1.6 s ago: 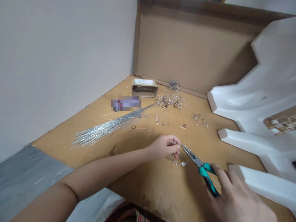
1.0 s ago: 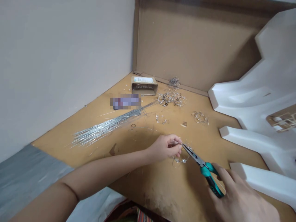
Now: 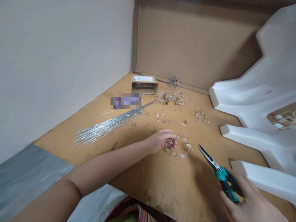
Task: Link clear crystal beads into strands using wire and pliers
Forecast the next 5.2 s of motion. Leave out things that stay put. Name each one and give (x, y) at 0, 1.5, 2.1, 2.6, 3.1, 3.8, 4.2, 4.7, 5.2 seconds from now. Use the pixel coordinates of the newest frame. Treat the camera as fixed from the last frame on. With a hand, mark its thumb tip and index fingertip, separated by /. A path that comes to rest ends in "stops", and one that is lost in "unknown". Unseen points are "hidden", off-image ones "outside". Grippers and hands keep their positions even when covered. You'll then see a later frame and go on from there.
green-handled needle-nose pliers: (221, 174) (199, 158) stops
crystal bead and wire strand: (178, 147) (173, 152) stops
left hand: (178, 136)/(176, 139) (174, 139)/(174, 143) (172, 127)/(172, 129) (180, 129)/(179, 130) (184, 134)/(185, 135) (193, 126)/(193, 127) (203, 124)/(199, 124) (205, 121)/(202, 121) (203, 117)/(201, 120)
right hand: (218, 184)/(221, 177) (183, 142)/(177, 141) (199, 138)/(194, 139) (207, 136)/(201, 136) (194, 139)/(190, 138) (195, 128)/(194, 129) (202, 128)/(200, 128) (207, 124)/(205, 125) (208, 126)/(206, 128)

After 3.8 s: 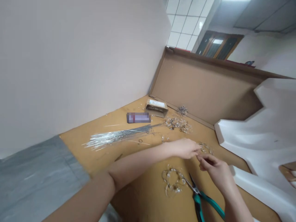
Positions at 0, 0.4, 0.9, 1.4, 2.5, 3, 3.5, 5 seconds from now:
green-handled needle-nose pliers: (198, 195) (198, 195) (198, 195) (198, 195) (198, 195) (198, 200) (267, 204) (262, 197)
short piece of thin wire: hidden (203, 155) (206, 152) (206, 155) (210, 156) (210, 162) (210, 164) (210, 167)
left hand: (197, 156)/(196, 157) (206, 156)/(202, 154) (207, 152)/(205, 151) (205, 148)/(204, 151) (214, 156)/(205, 157) (212, 157)/(208, 161) (211, 157)/(207, 161) (211, 162)/(207, 164)
right hand: (198, 158)/(198, 160) (205, 159)/(203, 159) (209, 156)/(207, 156) (210, 158)/(208, 160) (210, 165)/(208, 161) (211, 219)/(203, 195) (266, 200)/(265, 184) (267, 196)/(262, 182)

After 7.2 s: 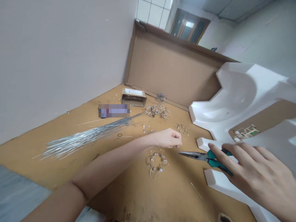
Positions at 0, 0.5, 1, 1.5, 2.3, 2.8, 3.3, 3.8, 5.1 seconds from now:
green-handled needle-nose pliers: (212, 158) (212, 159) (204, 164) (183, 166) (190, 172) stops
crystal bead and wire strand: (157, 163) (157, 163) (157, 163) (157, 163) (157, 163) (157, 163) (157, 163) (156, 169) (158, 171)
short piece of thin wire: (179, 148) (184, 147) (185, 147) (187, 147) (175, 148) (166, 155) (170, 155) (167, 157) (164, 158)
left hand: (180, 145)/(178, 148) (182, 143)/(178, 146) (178, 139)/(174, 142) (181, 146)/(177, 148) (173, 150)/(170, 149) (161, 155)/(158, 157) (164, 158)/(163, 146) (162, 161)/(163, 158) (162, 153)/(161, 159)
right hand: (229, 161)/(212, 146) (221, 162)/(214, 155) (205, 170)/(201, 164) (183, 168)/(185, 161) (173, 150)/(170, 150) (170, 157)/(167, 156) (175, 154)/(174, 155) (168, 156)/(168, 158) (168, 161)/(166, 162)

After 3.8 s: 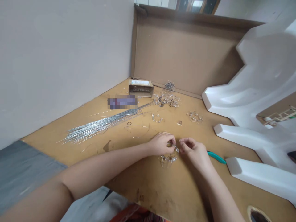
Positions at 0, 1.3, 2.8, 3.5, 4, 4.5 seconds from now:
crystal bead and wire strand: (168, 157) (170, 158) (174, 159) (166, 158) (174, 158) (175, 160)
left hand: (174, 148)/(175, 145) (173, 139)/(173, 145) (174, 142)/(182, 139) (169, 138)/(168, 139) stops
right hand: (180, 141)/(180, 144) (181, 146)/(178, 148) (180, 144)/(177, 146) (175, 147)/(176, 149) stops

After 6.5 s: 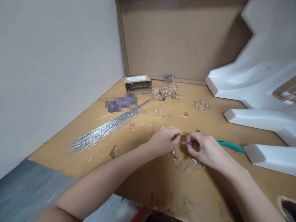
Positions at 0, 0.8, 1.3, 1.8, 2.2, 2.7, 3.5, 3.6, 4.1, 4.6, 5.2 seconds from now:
left hand: (178, 137)/(183, 140) (178, 139)/(180, 142) (179, 140)/(181, 144) (179, 138)/(181, 141) (180, 134)/(182, 137) (181, 136)/(181, 139) (179, 133)/(176, 137) (178, 133)/(175, 137) (177, 132)/(175, 135) (179, 133)/(176, 136) (183, 141)/(187, 138)
right hand: (190, 145)/(189, 146) (191, 142)/(186, 139) (192, 141)/(186, 138) (193, 141)/(185, 136) (192, 141)/(185, 130) (191, 141)/(185, 135) (191, 141)/(185, 128) stops

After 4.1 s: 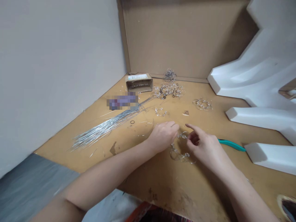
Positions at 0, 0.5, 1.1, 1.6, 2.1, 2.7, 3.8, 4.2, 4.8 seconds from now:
left hand: (176, 129)/(174, 133) (178, 131)/(175, 133) (182, 139)/(186, 135) (180, 139)/(182, 140) (180, 138)/(180, 139) (181, 134)/(181, 139) (181, 141)/(182, 139) (180, 141)/(181, 139) (182, 131)/(181, 134)
right hand: (191, 139)/(185, 126) (191, 139)/(185, 126) (190, 138)/(186, 124) (189, 139)/(183, 126) (188, 137)/(184, 133) (188, 136)/(185, 135) (188, 137)/(187, 140) (188, 137)/(186, 138) (191, 137)/(186, 135)

